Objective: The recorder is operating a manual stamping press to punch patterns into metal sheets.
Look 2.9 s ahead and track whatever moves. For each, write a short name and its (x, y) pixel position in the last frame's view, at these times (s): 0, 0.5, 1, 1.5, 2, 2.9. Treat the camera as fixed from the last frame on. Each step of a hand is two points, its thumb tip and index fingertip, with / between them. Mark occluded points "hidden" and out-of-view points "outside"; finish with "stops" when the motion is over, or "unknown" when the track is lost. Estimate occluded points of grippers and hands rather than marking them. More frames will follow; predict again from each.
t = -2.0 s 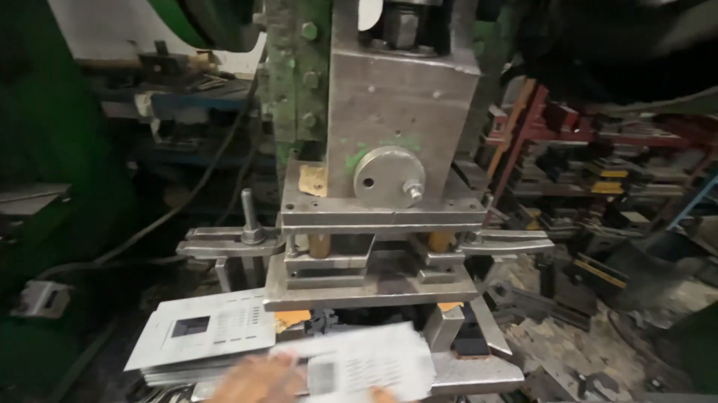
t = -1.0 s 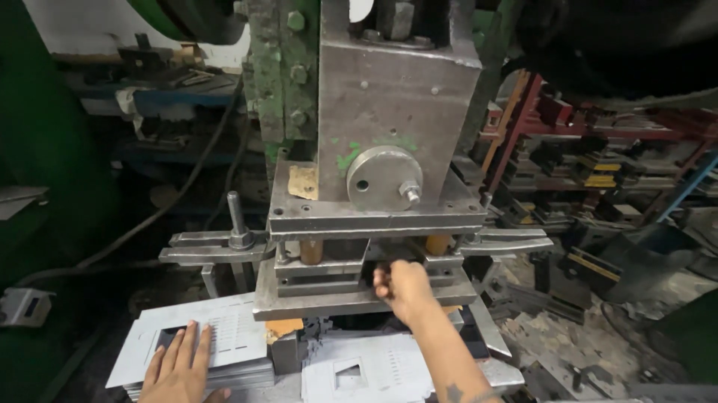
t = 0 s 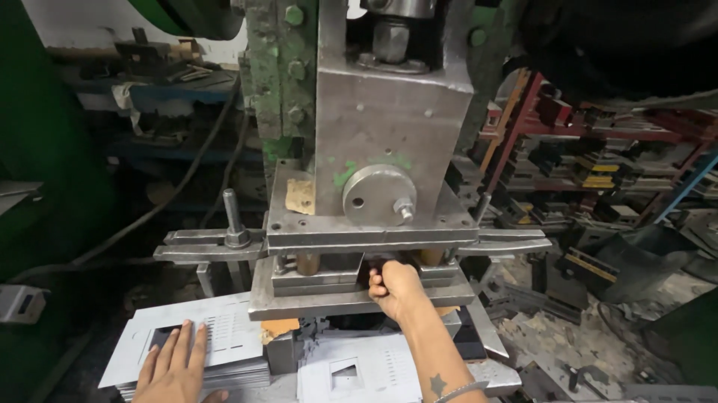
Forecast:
perforated metal sheet: (384, 263) (384, 256) (349, 321) (367, 386) stops
perforated metal sheet: (185, 337) (185, 337) (185, 337) (190, 326) (296, 365) (380, 250)
left hand: (226, 395)/(200, 328) (227, 395)/(200, 329) (221, 393)/(198, 328) (182, 401)/(182, 353) (287, 394)/(282, 361) (219, 394)/(196, 325)
right hand: (383, 271)/(377, 266) (381, 271)/(374, 264) (397, 333)/(393, 347) (399, 332)/(390, 334) (337, 354)/(327, 354) (372, 263)/(363, 271)

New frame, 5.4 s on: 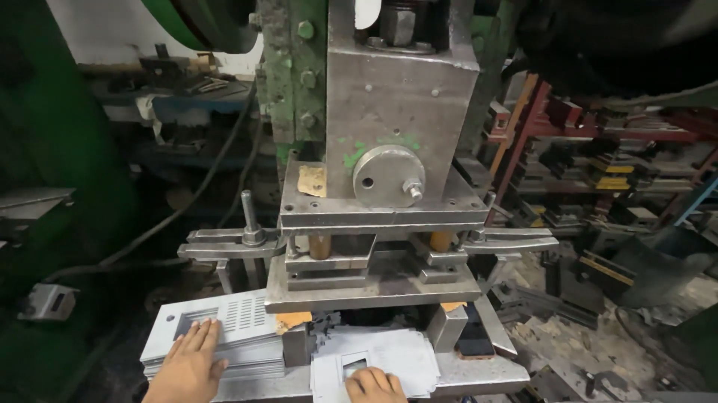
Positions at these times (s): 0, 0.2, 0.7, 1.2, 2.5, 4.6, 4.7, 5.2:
perforated metal sheet: (215, 325) (215, 325) (215, 325) (215, 325) (215, 325) (380, 306) (387, 288) (398, 255)
left hand: (223, 362)/(211, 322) (222, 364)/(211, 323) (224, 366)/(213, 325) (224, 368)/(212, 323) (223, 374)/(212, 322) (303, 318)/(315, 318) (316, 309)/(329, 308) (238, 326)/(220, 319)
right hand: (352, 392)/(350, 381) (352, 397)/(348, 372) outside/(351, 381) (367, 401)/(352, 377) outside/(368, 336) (388, 328)/(369, 329) (394, 307)/(375, 309) (391, 268)/(384, 273)

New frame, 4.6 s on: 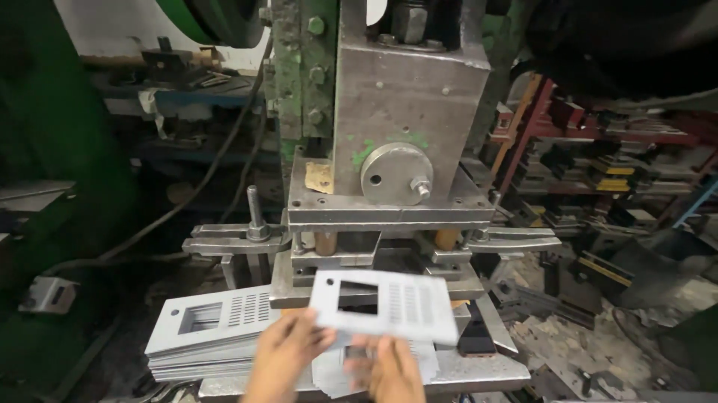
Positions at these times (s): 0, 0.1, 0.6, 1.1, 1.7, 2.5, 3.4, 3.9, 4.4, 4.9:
perforated metal sheet: (384, 305) (391, 287) (401, 254) (405, 254) (404, 254) (400, 257) (388, 311) (377, 361) stops
perforated metal sheet: (215, 317) (215, 317) (215, 317) (215, 317) (215, 317) (215, 317) (225, 315) (171, 327) (390, 316) (399, 252)
left hand: (306, 316)/(318, 316) (320, 307)/(333, 306) (240, 323)/(223, 315) (243, 381)/(220, 322) (243, 381)/(221, 323) (237, 379)/(220, 322) (202, 328)/(174, 315) (85, 341)/(96, 352) (310, 329)/(318, 326) (241, 319)/(252, 319)
right hand: (391, 327)/(372, 328) (398, 306)/(378, 307) (395, 267)/(387, 272) (401, 271)/(397, 263) (399, 270)/(393, 265) (400, 272)/(391, 265) unknown

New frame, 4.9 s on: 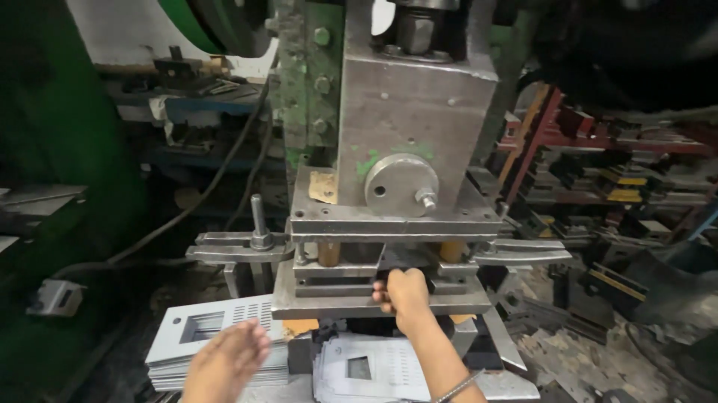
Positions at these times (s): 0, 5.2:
perforated metal sheet: (402, 260) (379, 358)
left hand: (242, 324)/(254, 324) (178, 336)/(163, 345)

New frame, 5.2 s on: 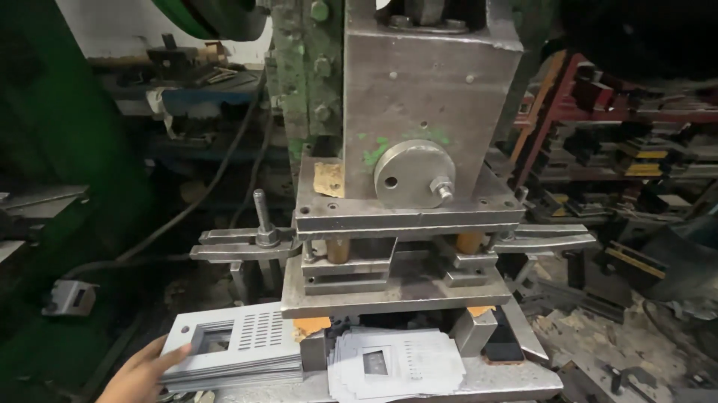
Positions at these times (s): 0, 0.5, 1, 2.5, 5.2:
perforated metal sheet: (232, 335) (208, 335) (289, 355) (416, 253) (404, 379)
perforated metal sheet: hidden hidden (205, 346) (205, 346) (313, 332)
left hand: (188, 340)/(175, 348) (115, 365)/(117, 369) (217, 363)/(231, 363) (252, 347)/(219, 327) (207, 358)/(226, 361)

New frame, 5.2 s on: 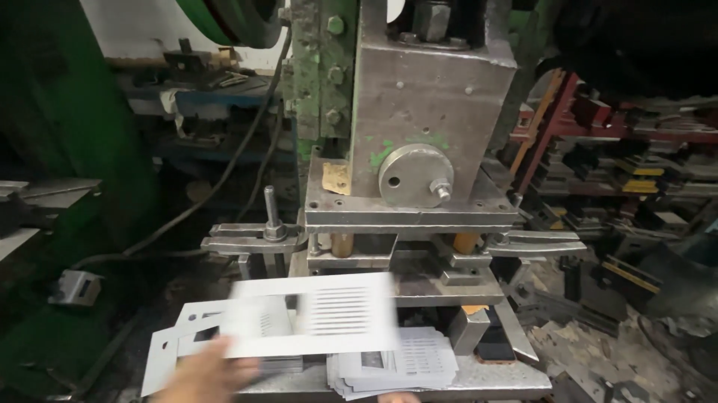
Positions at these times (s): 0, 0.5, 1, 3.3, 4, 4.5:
perforated metal sheet: (311, 316) (418, 253) (419, 256) (388, 360) stops
perforated metal sheet: (211, 325) (211, 325) (237, 332) hidden (417, 250) (415, 247)
left hand: (210, 337)/(226, 343) (301, 329)/(311, 328) (267, 346)/(245, 321) (274, 384)/(253, 314) (267, 378)/(234, 317) (271, 373)/(233, 316)

